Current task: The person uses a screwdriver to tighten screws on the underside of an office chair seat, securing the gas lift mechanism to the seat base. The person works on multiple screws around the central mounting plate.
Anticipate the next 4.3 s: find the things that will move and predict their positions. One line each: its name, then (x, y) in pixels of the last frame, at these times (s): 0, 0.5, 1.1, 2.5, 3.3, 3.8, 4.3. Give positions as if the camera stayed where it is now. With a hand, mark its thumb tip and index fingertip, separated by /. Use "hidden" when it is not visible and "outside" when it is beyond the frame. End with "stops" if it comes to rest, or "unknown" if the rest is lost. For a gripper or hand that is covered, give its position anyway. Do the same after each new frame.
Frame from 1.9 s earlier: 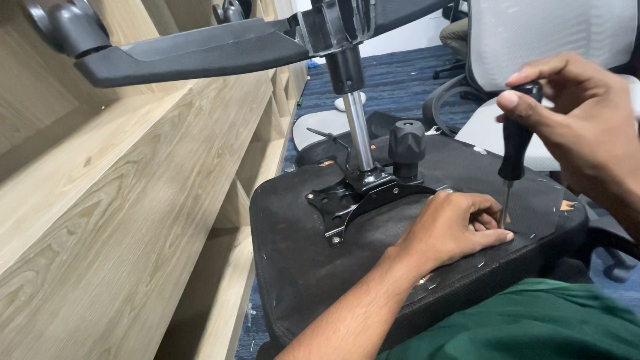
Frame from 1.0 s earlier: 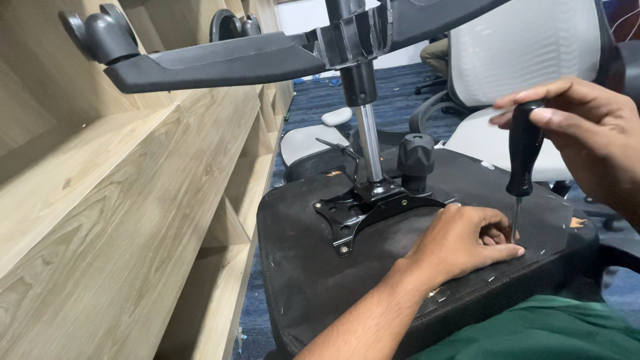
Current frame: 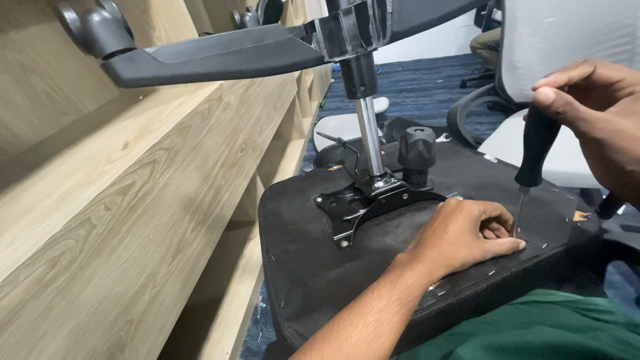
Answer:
left hand: (521, 249)/(511, 233) (523, 247)/(511, 231) (521, 246)/(509, 231) (496, 231)/(514, 237) (504, 231)/(480, 240) (494, 225)/(509, 234) (485, 208)/(501, 230)
right hand: (540, 98)/(538, 94) (531, 104)/(529, 98) (547, 94)/(531, 90) (554, 93)/(539, 94) (547, 94)/(536, 85) (552, 93)/(533, 93) (559, 84)/(541, 91)

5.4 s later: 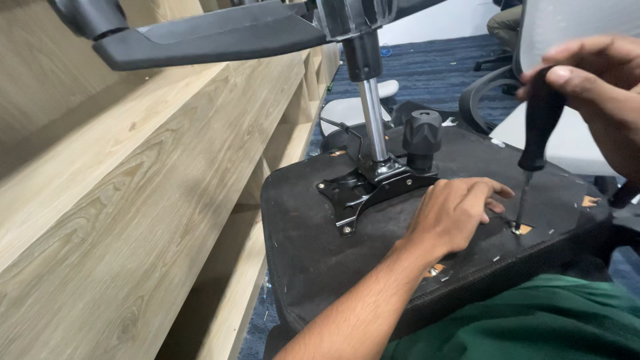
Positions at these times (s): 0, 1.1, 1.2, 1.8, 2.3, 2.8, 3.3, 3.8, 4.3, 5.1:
black-handled screwdriver: (534, 148) (533, 159) (546, 162) (538, 167) (551, 154) (562, 146) (568, 141) (567, 141) (572, 144) (555, 158)
left hand: (487, 185)/(508, 195) (517, 249)/(517, 227) (515, 252)/(509, 234) (520, 256)/(512, 238) (535, 245)/(518, 225) (552, 232)/(535, 218) (547, 230)/(531, 204) (544, 231)/(532, 196) (543, 230)/(536, 195) (525, 246)/(526, 221)
right hand: (557, 76)/(548, 66) (537, 99)/(540, 83) (535, 104)/(545, 95) (569, 90)/(543, 92) (546, 96)/(550, 81) (545, 103)/(555, 70) (561, 66)/(555, 64) (600, 47)/(553, 60) (604, 50)/(576, 58) (551, 90)/(552, 82)

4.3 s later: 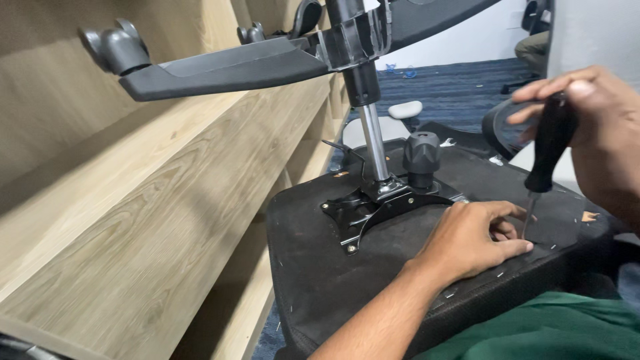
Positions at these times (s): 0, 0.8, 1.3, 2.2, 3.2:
black-handled screwdriver: (544, 167) (530, 180) (537, 186) (516, 181) (520, 190)
left hand: (528, 249)/(524, 215) (510, 263)/(514, 240) (510, 266)/(511, 246) (509, 265)/(508, 252) (511, 268)/(513, 251)
right hand: (566, 83)/(544, 90) (523, 117)/(526, 110) (529, 128)/(536, 124) (531, 126)/(513, 106) (532, 146)/(518, 122)

